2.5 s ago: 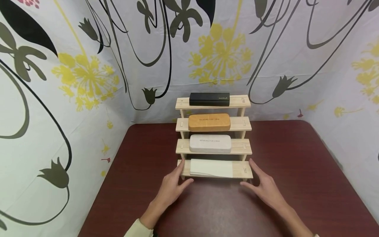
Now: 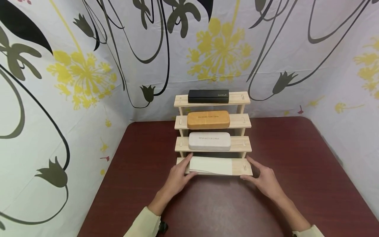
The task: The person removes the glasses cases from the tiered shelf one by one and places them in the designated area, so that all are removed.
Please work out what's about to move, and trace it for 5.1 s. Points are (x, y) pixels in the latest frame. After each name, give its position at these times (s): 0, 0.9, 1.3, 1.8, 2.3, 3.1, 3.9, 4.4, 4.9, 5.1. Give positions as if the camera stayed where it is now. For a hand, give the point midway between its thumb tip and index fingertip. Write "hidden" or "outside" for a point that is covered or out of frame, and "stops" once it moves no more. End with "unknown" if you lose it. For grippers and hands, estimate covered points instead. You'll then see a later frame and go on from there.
cream angular glasses case: (211, 165) (211, 166) (212, 166) (208, 166) (189, 156) (162, 142) (151, 135) (150, 137) stops
left hand: (198, 163) (199, 165) (199, 167) (194, 167) (174, 158) (148, 149) (139, 143) stops

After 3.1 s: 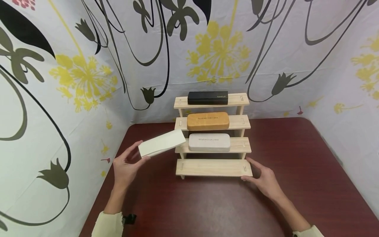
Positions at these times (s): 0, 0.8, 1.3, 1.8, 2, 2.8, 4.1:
cream angular glasses case: (162, 143) (151, 137) (150, 138) stops
left hand: (148, 150) (140, 144) (141, 144) (142, 144) (141, 144) (141, 145) (138, 143)

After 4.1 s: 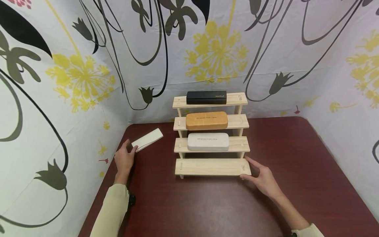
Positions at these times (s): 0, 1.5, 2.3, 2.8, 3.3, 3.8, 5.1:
white rounded glasses case: (208, 142) (208, 142) (208, 142) (208, 142) (208, 141) (208, 141) (199, 145)
left hand: (136, 143) (179, 136) (192, 141) (197, 140) (198, 140) (198, 141) (187, 146)
right hand: (246, 166) (248, 146) (245, 143) stops

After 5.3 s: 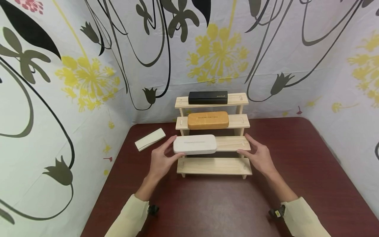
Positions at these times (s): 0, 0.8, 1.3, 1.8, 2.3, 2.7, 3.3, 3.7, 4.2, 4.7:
white rounded glasses case: (195, 144) (171, 144) (164, 143) (156, 142) (153, 142) stops
left hand: (183, 145) (161, 147) (154, 147) (146, 147) stops

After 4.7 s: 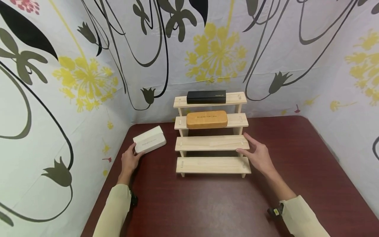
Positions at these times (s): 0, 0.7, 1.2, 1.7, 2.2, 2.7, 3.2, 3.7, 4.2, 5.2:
left hand: (142, 147) (143, 147) (142, 146) (142, 137) (153, 126) (170, 121) (186, 121) (194, 120) (196, 118) (196, 123)
right hand: (244, 141) (244, 141) (244, 141) (244, 141) (244, 140) (245, 134) (246, 127) (244, 122) (243, 120) (243, 119)

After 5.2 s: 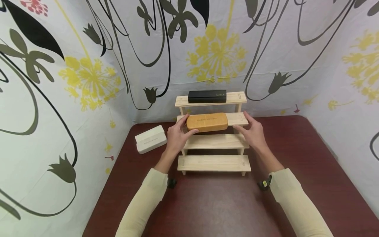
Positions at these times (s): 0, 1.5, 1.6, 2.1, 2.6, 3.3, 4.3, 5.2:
tan glasses case: (207, 122) (171, 135) (169, 135) (157, 141) (154, 146) (155, 152) stops
left hand: (197, 122) (160, 137) (157, 139) (147, 144) (145, 150) (146, 155) stops

